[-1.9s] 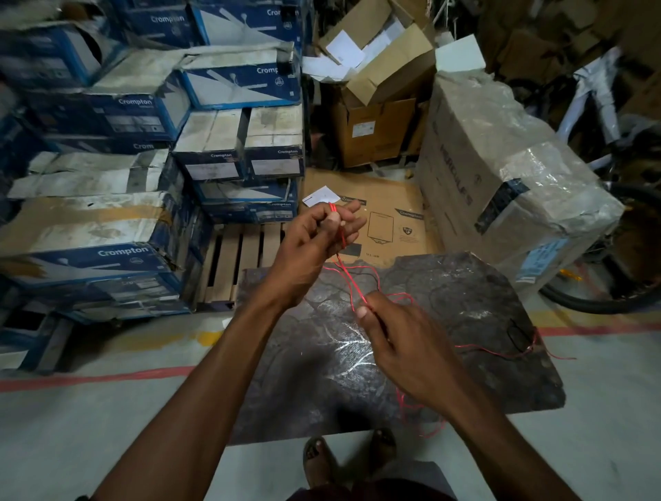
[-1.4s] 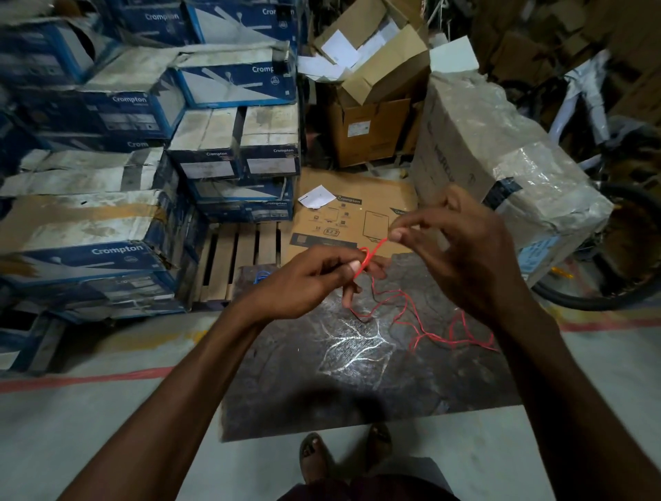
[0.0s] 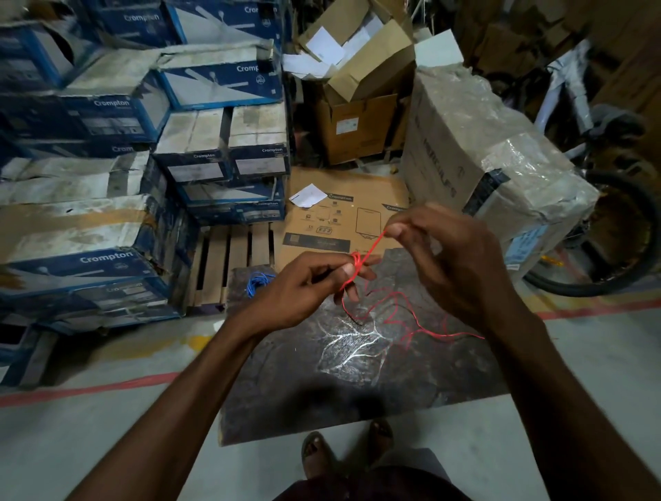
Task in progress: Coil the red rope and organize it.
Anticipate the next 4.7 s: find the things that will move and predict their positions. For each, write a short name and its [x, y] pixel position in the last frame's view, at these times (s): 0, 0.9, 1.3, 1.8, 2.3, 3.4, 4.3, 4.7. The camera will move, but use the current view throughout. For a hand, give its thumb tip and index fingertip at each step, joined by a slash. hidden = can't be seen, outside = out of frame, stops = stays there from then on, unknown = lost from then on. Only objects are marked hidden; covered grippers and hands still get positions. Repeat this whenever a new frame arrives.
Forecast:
red rope: [355, 269] [330, 243] [338, 253] [337, 261] [313, 227] [332, 269] [340, 231] [335, 254]
left hand: [350, 267]/[367, 274] [323, 220]/[344, 232] [334, 238]/[342, 259] [339, 248]/[348, 278] [310, 210]/[331, 223] [336, 260]/[343, 293] [335, 217]/[349, 238] [331, 240]/[344, 275]
right hand: [398, 223]/[392, 230] [332, 304]/[331, 311] [373, 291]/[370, 302] [390, 204]/[385, 204] [338, 300]/[332, 306] [367, 216]/[360, 221] [369, 267]/[363, 271] [368, 192]/[372, 196]

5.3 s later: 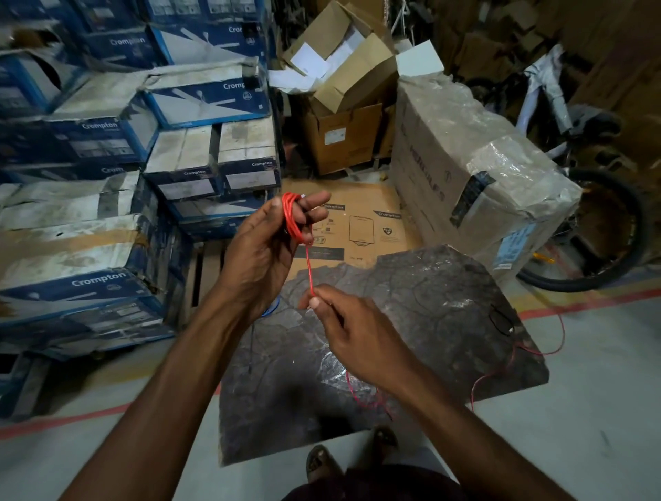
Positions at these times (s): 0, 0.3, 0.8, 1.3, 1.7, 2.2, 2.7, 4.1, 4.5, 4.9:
red rope: [293, 219] [307, 219] [327, 272] [295, 227] [302, 211] [342, 235] [312, 220] [317, 232] [312, 217] [322, 231]
left hand: [284, 202]/[307, 219] [299, 202]/[327, 210] [323, 262]/[342, 277] [285, 214]/[316, 222] [296, 197]/[309, 194] [337, 234]/[352, 237] [304, 211]/[337, 221] [309, 222]/[345, 227] [304, 203]/[329, 197] [317, 225]/[328, 224]
right hand: [312, 298]/[303, 304] [327, 312]/[328, 321] [364, 216]/[367, 218] [321, 271]/[319, 286] [320, 320]/[328, 329] [378, 193]/[372, 192] [357, 209]/[349, 215] [347, 205]/[336, 206] [323, 281]/[314, 295] [345, 293]/[341, 303]

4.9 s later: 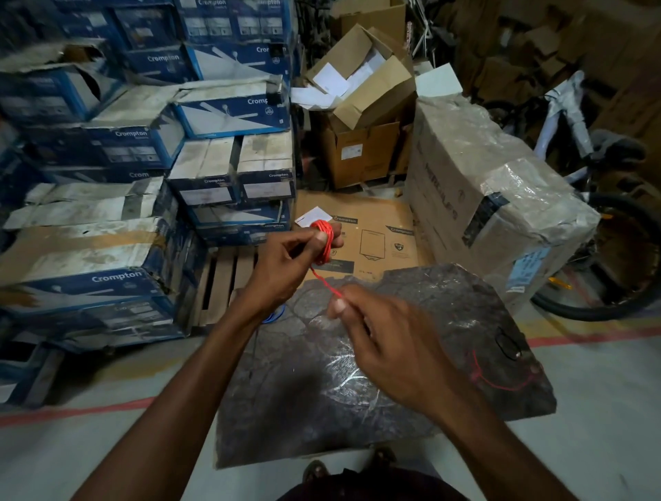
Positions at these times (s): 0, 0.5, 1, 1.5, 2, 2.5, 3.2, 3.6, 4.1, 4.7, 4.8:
red rope: [324, 242] [324, 262] [302, 218] [308, 236] [283, 262] [283, 226] [310, 258] [309, 279] [298, 230] [320, 269] [322, 275]
left hand: [320, 235]/[332, 236] [322, 253]/[345, 257] [292, 207]/[322, 200] [307, 238]/[321, 243] [279, 251]/[311, 258] [272, 211]/[310, 215] [306, 245]/[318, 258] [301, 268]/[330, 271] [290, 219]/[316, 219] [314, 261]/[329, 266] [319, 267]/[340, 270]
right hand: [340, 302]/[337, 312] [359, 208]/[350, 207] [327, 277]/[320, 277] [320, 267]/[325, 277] [321, 217]/[317, 225] [320, 296]/[312, 308] [328, 281]/[319, 293] [342, 223]/[337, 225] [314, 300]/[309, 305] [371, 235]/[364, 241] [373, 216]/[369, 218]

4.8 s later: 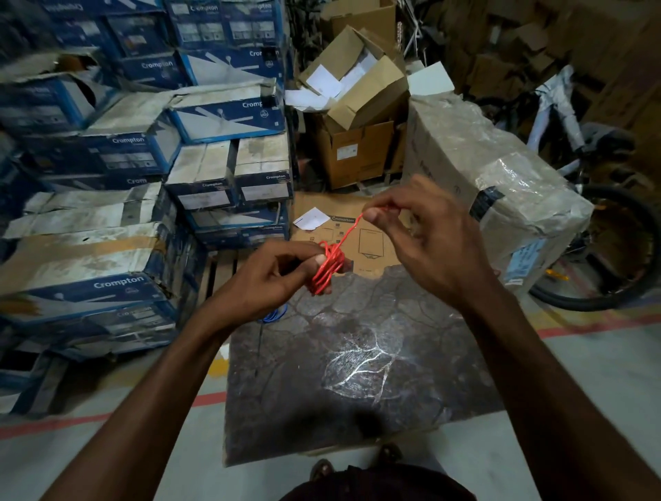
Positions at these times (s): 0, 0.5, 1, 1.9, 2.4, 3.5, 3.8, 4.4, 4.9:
red rope: [326, 267] [306, 224] [320, 240] [303, 236] [330, 244] [334, 239] [344, 252] [349, 266] [365, 278]
left hand: [323, 259]/[343, 261] [298, 215]/[325, 211] [314, 230]/[324, 229] [293, 221]/[319, 218] [323, 236]/[340, 244] [324, 228]/[342, 230] [337, 238]/[352, 256] [341, 245]/[357, 260] [363, 260]/[367, 265]
right hand: [374, 208]/[369, 209] [313, 288]/[305, 287] [332, 307]/[318, 305] [335, 303]/[326, 303] [344, 283]/[336, 286] [340, 287]/[336, 289] [361, 251]/[362, 245] [354, 247]/[366, 243] [372, 255]/[382, 259]

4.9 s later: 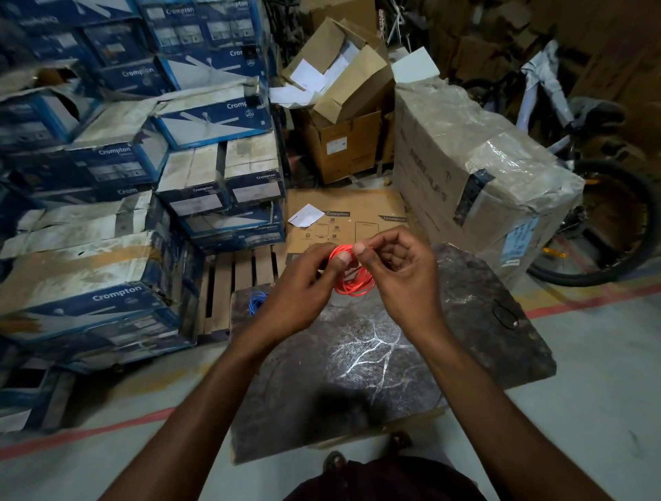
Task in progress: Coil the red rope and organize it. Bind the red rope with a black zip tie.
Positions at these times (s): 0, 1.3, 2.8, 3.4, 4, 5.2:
red rope: [351, 271] [361, 267] [370, 263] [385, 251] [354, 249] [343, 247]
black zip tie: [505, 314] [505, 314] [505, 309] [437, 246] [379, 269] [372, 280]
left hand: [348, 253]/[353, 257] [342, 231]/[348, 262] [353, 233]/[359, 262] [363, 225]/[377, 250] [339, 231]/[356, 234] [313, 229]/[333, 244]
right hand: [357, 247]/[367, 250] [373, 248]/[376, 249] [504, 324]/[506, 327] [431, 273]/[431, 269] [377, 256]/[378, 244] [403, 255]/[390, 258]

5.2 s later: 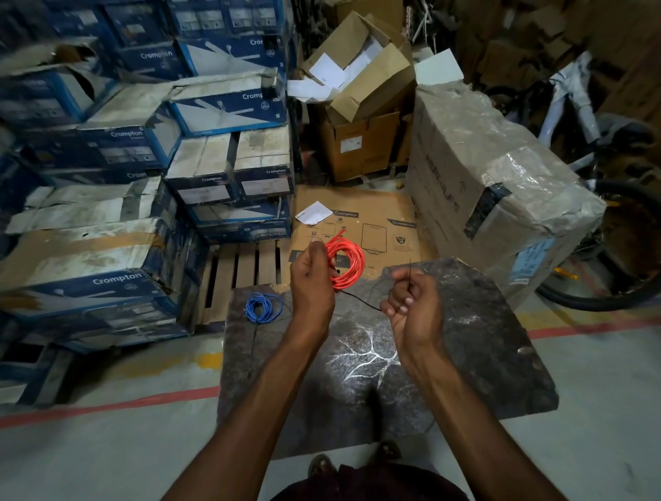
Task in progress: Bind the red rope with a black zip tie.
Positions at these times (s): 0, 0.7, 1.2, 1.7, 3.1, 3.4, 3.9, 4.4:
red rope: [344, 263] [355, 266] [355, 258] [371, 263] [359, 272] [360, 273] [376, 282] [376, 283]
black zip tie: [372, 306] [438, 294] [392, 328] [376, 356] [335, 339] [329, 336] [343, 340] [383, 312]
left hand: [314, 241]/[334, 260] [325, 237]/[345, 265] [324, 230]/[333, 263] [338, 235]/[348, 265] [327, 247]/[340, 279] [328, 248]/[338, 277] [353, 248]/[353, 278] [352, 248]/[354, 285]
right hand: [408, 276]/[393, 279] [448, 251]/[439, 251] [373, 281]/[381, 275] [376, 261]/[396, 260] [383, 296]/[378, 288] [374, 335]/[374, 323] [366, 328]/[363, 321] [387, 314]/[384, 313]

